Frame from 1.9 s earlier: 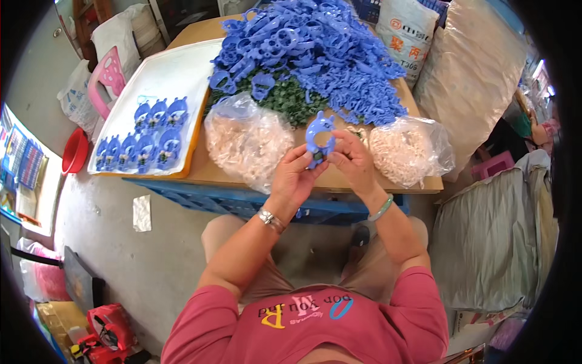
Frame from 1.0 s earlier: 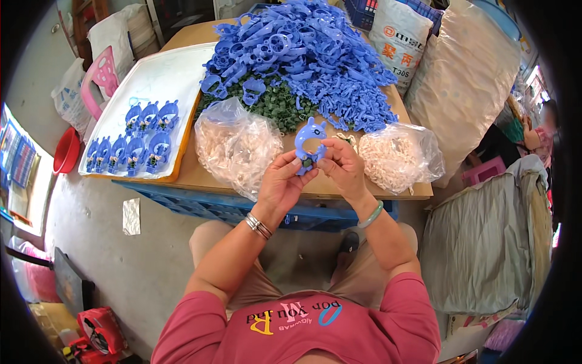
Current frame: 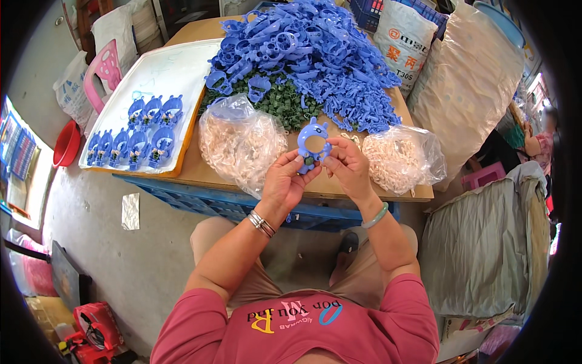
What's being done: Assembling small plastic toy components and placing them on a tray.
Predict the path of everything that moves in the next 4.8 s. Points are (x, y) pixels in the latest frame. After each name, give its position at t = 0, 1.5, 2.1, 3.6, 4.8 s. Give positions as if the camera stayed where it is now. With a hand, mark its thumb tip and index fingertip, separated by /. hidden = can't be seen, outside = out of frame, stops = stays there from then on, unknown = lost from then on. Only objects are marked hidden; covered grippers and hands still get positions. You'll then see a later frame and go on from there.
right hand: (326, 160)/(327, 142) (320, 161)/(318, 153) (320, 164)/(321, 150) (336, 147)/(332, 144) (331, 158)/(328, 146)

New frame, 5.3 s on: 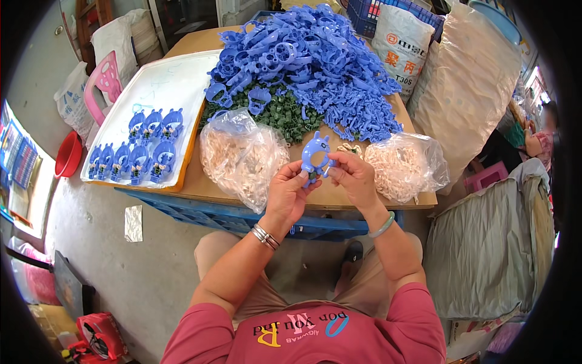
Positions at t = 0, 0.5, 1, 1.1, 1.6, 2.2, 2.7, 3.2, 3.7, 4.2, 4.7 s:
blue toy shell with green button: (315, 158) (314, 157) (314, 158) (312, 159) (313, 160) (314, 159) (315, 158) (313, 156) (314, 153) (302, 158) (309, 158)
small blue plastic toy limb: (327, 167) (328, 167) (328, 165) (327, 165) (325, 167) (326, 167) (328, 167) (326, 164) (328, 163) (315, 161) (321, 160)
left hand: (305, 171)/(307, 161) (305, 171)/(307, 161) (304, 170)/(306, 161) (303, 171)/(305, 161) (303, 171)/(305, 163) (303, 171)/(306, 163) (305, 172)/(307, 163) (304, 170)/(305, 160) (307, 171)/(306, 160) (295, 169)/(295, 159) (299, 168)/(300, 161)
right hand: (331, 171)/(330, 156) (328, 173)/(329, 156) (329, 172)/(331, 154) (328, 171)/(330, 152) (329, 176)/(326, 155) (328, 173)/(327, 154) (328, 174)/(330, 157) (329, 169)/(332, 152) (329, 168)/(328, 172) (351, 145)/(349, 144) (352, 135)/(353, 134)

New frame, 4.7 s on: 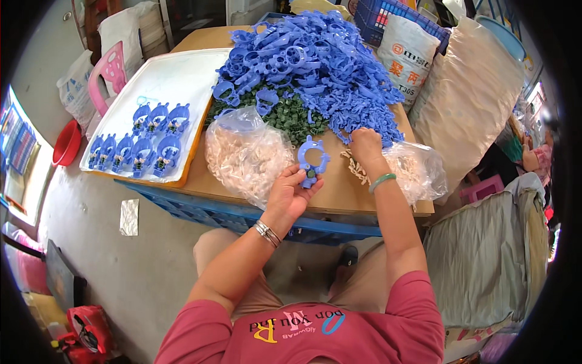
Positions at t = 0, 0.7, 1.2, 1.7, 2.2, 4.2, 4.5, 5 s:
blue toy shell with green button: (312, 161) (322, 169) (321, 171) (319, 177) (320, 179) (316, 168) stops
small blue plastic toy limb: (324, 164) (329, 181) (329, 182) (327, 186) (329, 191) (326, 175) (326, 180) hidden
small blue plastic toy limb: hidden hidden hidden hidden hidden (340, 158) (327, 174) (328, 173)
left hand: (302, 171)/(303, 164) (312, 178)/(316, 171) (314, 179)/(318, 173) (312, 179)/(318, 175) (314, 181)/(318, 177) (302, 174)/(307, 170) (307, 176)/(311, 171) (310, 178)/(313, 172)
right hand: (354, 141)/(355, 141) (338, 173)/(338, 173) (336, 171)/(335, 171) (327, 175)/(326, 168) (327, 184)/(323, 178) (352, 160)/(350, 154) (332, 175)/(330, 168) (328, 178)/(330, 169)

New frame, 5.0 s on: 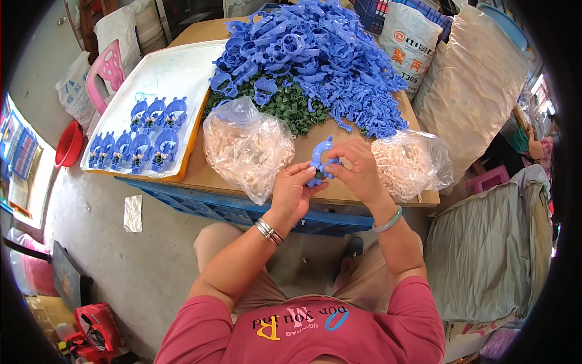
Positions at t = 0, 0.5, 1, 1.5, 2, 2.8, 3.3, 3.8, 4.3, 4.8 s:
blue toy shell with green button: (319, 161) (319, 160) (318, 161) (321, 181) (321, 182) (321, 185) (322, 172) (313, 168) (313, 155) (327, 151)
small blue plastic toy limb: hidden hidden hidden (336, 187) (336, 188) (337, 189) (333, 178) (329, 170) (325, 161) hidden
small blue plastic toy limb: (331, 163) (329, 164) (323, 168) (323, 174) (323, 175) (321, 176) (317, 165) hidden hidden hidden
left hand: (313, 168)/(316, 162) (313, 169)/(316, 163) (312, 168)/(315, 163) (316, 175)/(319, 175) (314, 175)/(320, 176) (315, 177)/(319, 179) (311, 171)/(317, 173) (305, 170)/(310, 170) (303, 165)/(308, 158) (313, 163)/(319, 157)
right hand: (331, 168)/(333, 158) (331, 169)/(334, 158) (328, 168)/(330, 163) (332, 176)/(333, 172) (331, 177)/(331, 172) (331, 179)/(328, 175) (338, 171)/(333, 158) (332, 178)/(329, 173) (345, 155)/(342, 140) (356, 151)/(354, 130)

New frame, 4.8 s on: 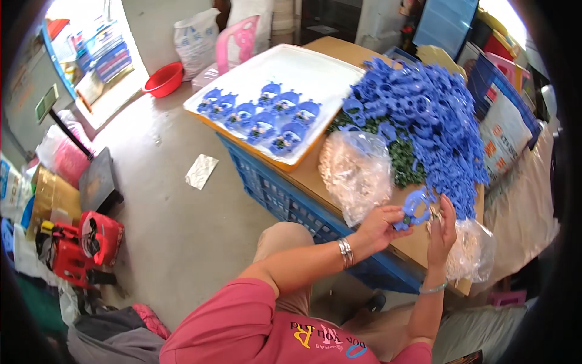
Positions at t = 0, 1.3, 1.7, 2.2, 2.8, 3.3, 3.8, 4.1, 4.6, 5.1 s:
blue toy shell with green button: (415, 208) (178, 102) (191, 91) (205, 89) (210, 88) (209, 89) (204, 88) hidden hidden hidden
left hand: (401, 213)/(407, 210) (177, 109)/(176, 106) (187, 97)/(186, 92) (201, 100)/(202, 94) (206, 99)/(206, 93) (203, 92)/(204, 86) (193, 85)/(195, 77) (220, 85)/(218, 80) (218, 82)/(218, 85) (222, 45)/(222, 39)
right hand: (436, 219)/(442, 201) (414, 224)/(417, 211) (417, 225)/(420, 214) (417, 224)/(419, 215) (415, 225)/(417, 215) (415, 226)/(418, 216) (410, 224)/(413, 215) (413, 225)/(415, 217) (415, 227)/(417, 219) (411, 223)/(413, 216)

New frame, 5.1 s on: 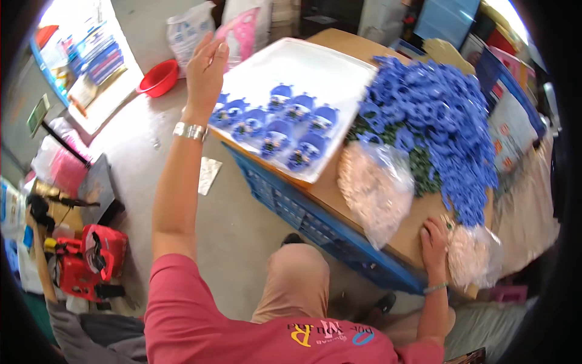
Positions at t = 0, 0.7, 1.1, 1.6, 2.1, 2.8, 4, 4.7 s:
hollow blue toy shell: hidden hidden hidden (449, 159) (428, 228) (409, 209) (419, 253) (435, 223)
small dark green plastic piece: hidden hidden hidden hidden hidden hidden (423, 248) (439, 238)
left hand: (222, 47)/(222, 39) (420, 265)/(422, 263) (421, 242)/(424, 241) (417, 221)/(423, 219) (414, 222)/(426, 225) (396, 189)/(417, 189) (421, 219)/(424, 241) (425, 237)/(434, 221)
right hand: (425, 231)/(427, 224) (429, 213)/(434, 202) (436, 113)/(444, 98) (455, 174)/(466, 157) (420, 259)/(427, 248) (433, 186)/(431, 182) (429, 254)/(428, 251) (443, 241)/(444, 234)

